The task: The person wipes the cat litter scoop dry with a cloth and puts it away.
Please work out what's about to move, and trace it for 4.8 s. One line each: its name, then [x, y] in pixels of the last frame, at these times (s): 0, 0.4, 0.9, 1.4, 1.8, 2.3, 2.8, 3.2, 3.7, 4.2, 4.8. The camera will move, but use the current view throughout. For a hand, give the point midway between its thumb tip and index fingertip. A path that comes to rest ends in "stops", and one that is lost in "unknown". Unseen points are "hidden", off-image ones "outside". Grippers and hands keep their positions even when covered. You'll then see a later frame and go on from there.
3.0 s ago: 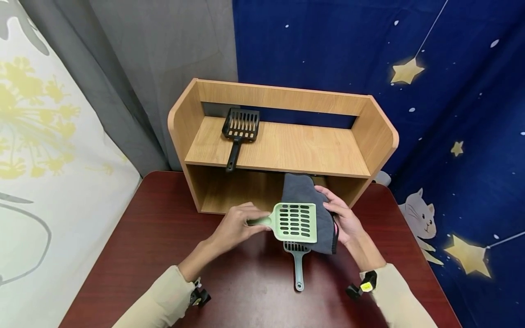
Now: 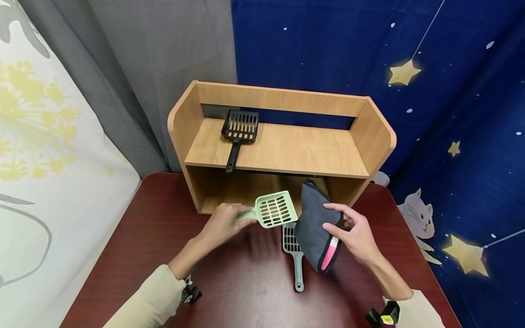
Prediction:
green litter scoop: [271, 210] [274, 211] [270, 207] [272, 209] [271, 205] [274, 208] [266, 202] [256, 195] [254, 189] [250, 188] [249, 186]
dark grey cloth with pink lining: [317, 228] [303, 220] [290, 223] [302, 218] [284, 228] [306, 219] [321, 224] [334, 230] [347, 235] stops
left hand: [250, 217] [257, 219] [258, 217] [256, 217] [260, 216] [258, 218] [248, 213] [242, 207] [244, 204] stops
right hand: [320, 216] [300, 216] [288, 218] [296, 219] [274, 233] [301, 216] [323, 214] [335, 220] [346, 225] stops

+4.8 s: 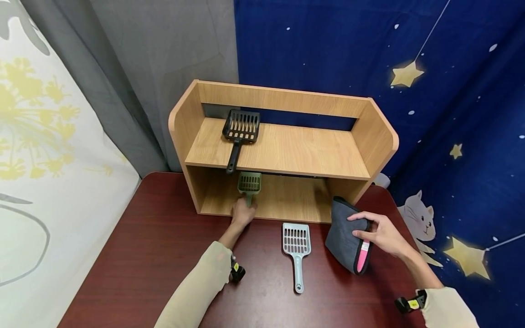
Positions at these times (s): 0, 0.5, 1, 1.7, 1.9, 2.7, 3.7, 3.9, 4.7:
dark grey cloth with pink lining: [348, 237] [348, 237] [349, 237] [349, 238] [348, 238] [349, 239] [349, 237] [345, 230] [302, 214]
left hand: [248, 203] [245, 199] [272, 226] [291, 248] [293, 249] [283, 250] [279, 243] stops
right hand: [348, 227] [349, 227] [351, 228] [349, 228] [348, 229] [349, 230] [347, 229] [345, 226] [309, 214]

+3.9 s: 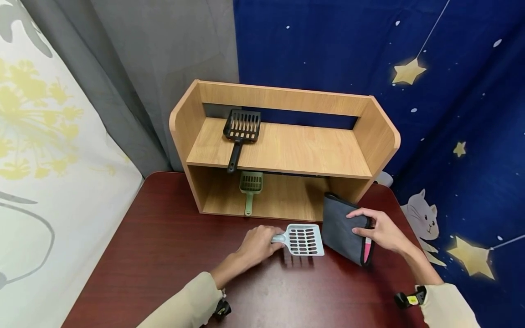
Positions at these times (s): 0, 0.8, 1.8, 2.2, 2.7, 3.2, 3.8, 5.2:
light blue litter scoop: [299, 240] [300, 244] [293, 241] [293, 240] [282, 230] [283, 228] [283, 224] [287, 222]
dark grey cloth with pink lining: [346, 230] [303, 214] [307, 214] [295, 209] [319, 217] [305, 222] [302, 220] [312, 219]
left hand: [280, 241] [281, 242] [273, 238] [274, 237] [262, 231] [267, 230] [273, 226] [270, 225]
right hand: [346, 225] [309, 213] [310, 213] [301, 210] [320, 211] [295, 214] [291, 217] [305, 213]

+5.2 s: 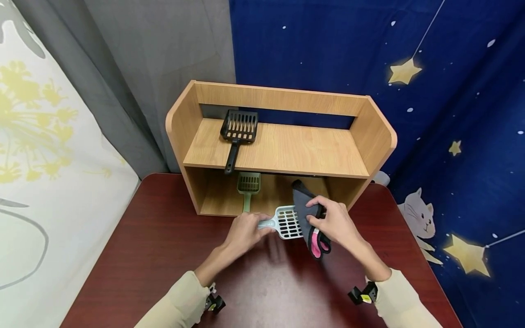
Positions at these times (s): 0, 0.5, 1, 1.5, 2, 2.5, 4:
light blue litter scoop: [285, 222] [284, 224] [287, 225] [297, 231] [287, 228] [293, 231] [274, 214]
dark grey cloth with pink lining: [310, 219] [320, 219] [319, 215] [296, 204] [310, 210] [299, 205] [325, 222]
left hand: [268, 225] [263, 227] [265, 228] [274, 231] [264, 227] [270, 230] [252, 219]
right hand: [303, 213] [317, 208] [325, 204] [304, 202] [316, 204] [309, 203] [329, 212]

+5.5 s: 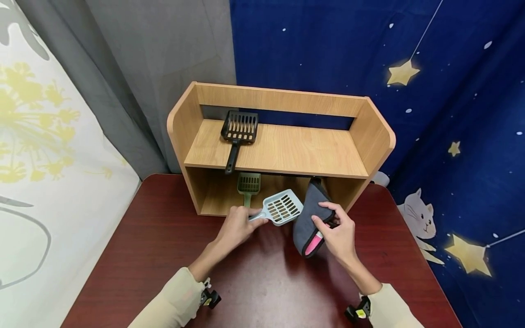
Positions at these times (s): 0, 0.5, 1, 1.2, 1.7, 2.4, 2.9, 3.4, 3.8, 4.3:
light blue litter scoop: [278, 209] [275, 205] [280, 209] [279, 207] [275, 202] [277, 196] [278, 192] [278, 189] stops
dark grey cloth with pink lining: [312, 220] [289, 227] [313, 221] [322, 215] [340, 223] [369, 235] [380, 238] [358, 244] [342, 246] [333, 248]
left hand: [261, 216] [265, 215] [262, 217] [260, 217] [258, 212] [264, 208] [269, 204] [273, 204] [274, 204] [277, 206]
right hand: [311, 213] [281, 230] [313, 213] [324, 208] [343, 214] [374, 233] [382, 237] [354, 248] [335, 254] [320, 256]

